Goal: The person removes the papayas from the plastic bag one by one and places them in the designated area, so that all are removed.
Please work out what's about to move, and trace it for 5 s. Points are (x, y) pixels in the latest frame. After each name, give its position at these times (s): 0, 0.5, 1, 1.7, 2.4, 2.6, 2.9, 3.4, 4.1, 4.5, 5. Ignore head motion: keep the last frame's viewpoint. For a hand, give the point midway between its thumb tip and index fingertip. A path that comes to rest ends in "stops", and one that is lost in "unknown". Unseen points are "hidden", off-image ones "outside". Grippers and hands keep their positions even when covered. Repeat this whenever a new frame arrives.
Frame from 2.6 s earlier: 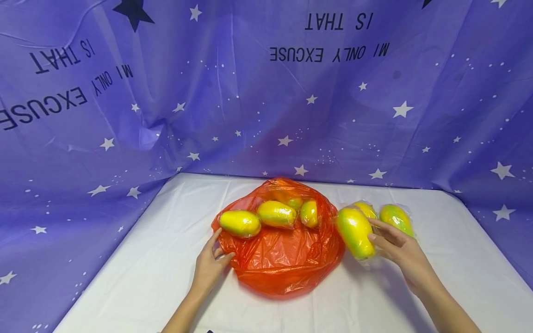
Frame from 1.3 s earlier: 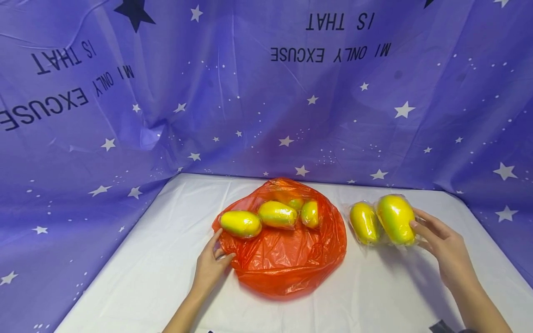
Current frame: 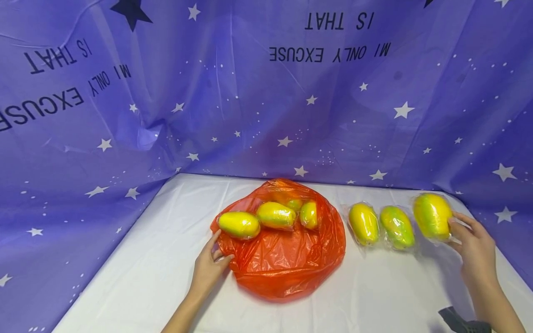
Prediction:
plastic-wrapped yellow papaya: (433, 216) (434, 224) (434, 227) (429, 230) stops
right hand: (450, 217) (450, 224) (450, 225) (450, 230) (445, 230) (446, 230) (445, 229) (445, 229) (437, 223) (418, 221) (377, 222)

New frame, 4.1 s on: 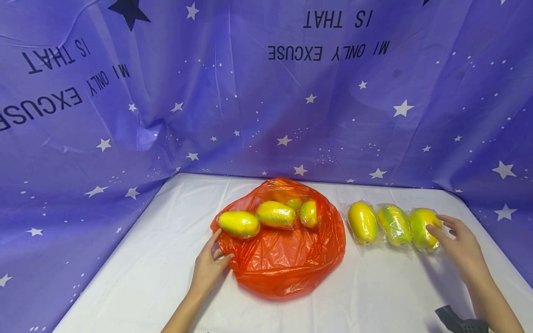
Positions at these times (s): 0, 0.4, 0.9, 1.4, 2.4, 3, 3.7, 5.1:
right hand: (437, 221) (417, 220) (377, 220) (347, 212) (302, 211) (279, 216) (271, 216) (273, 216)

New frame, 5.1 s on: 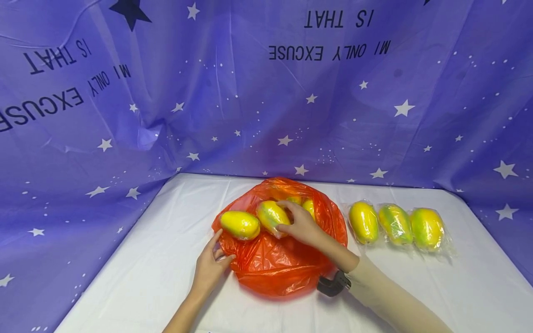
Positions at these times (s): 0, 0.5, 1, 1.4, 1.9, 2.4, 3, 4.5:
plastic-wrapped yellow papaya: (273, 217) (277, 222) (284, 224) (296, 220) (314, 227) (331, 229) (355, 234) (360, 255)
right hand: (274, 216) (285, 220) (295, 221) (312, 220) (329, 226) (348, 228) (375, 238) (373, 254)

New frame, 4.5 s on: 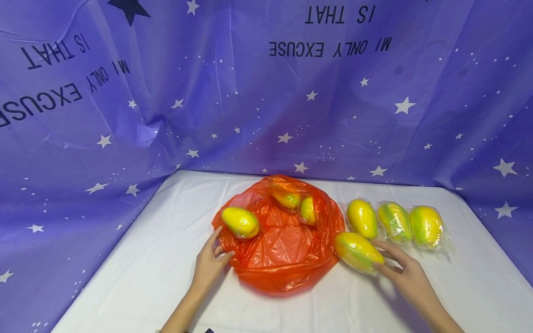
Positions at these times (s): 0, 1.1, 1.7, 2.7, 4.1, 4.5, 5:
right hand: (372, 251) (368, 254) (368, 253) (334, 229) (271, 213) (257, 214) (247, 216)

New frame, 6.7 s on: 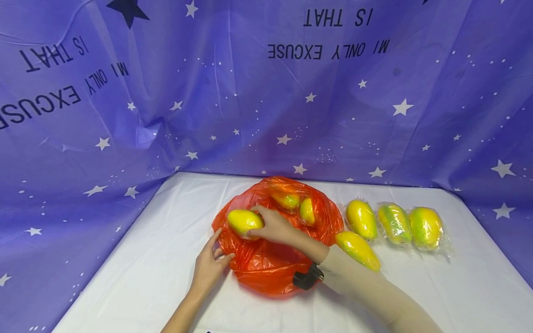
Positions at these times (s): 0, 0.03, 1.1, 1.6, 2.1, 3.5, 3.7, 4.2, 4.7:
plastic-wrapped yellow papaya: (246, 223) (247, 223) (274, 222) (287, 224) (297, 224) (337, 227) (343, 227) (363, 227) (383, 232)
right hand: (246, 223) (246, 223) (277, 222) (290, 225) (303, 225) (348, 232) (354, 231) (375, 231) (394, 236)

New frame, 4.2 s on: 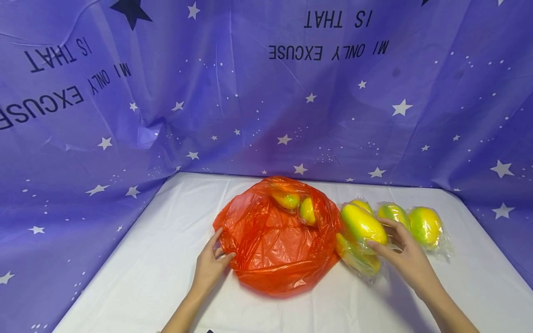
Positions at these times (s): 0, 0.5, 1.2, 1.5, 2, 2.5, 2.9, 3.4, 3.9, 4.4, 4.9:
plastic-wrapped yellow papaya: (363, 227) (383, 231) (392, 241) (394, 245) (395, 252) (396, 256) (394, 260) (390, 257) stops
right hand: (374, 231) (394, 235) (402, 241) (400, 245) (400, 254) (401, 259) (397, 262) (394, 256) (395, 248) (391, 232) (358, 218)

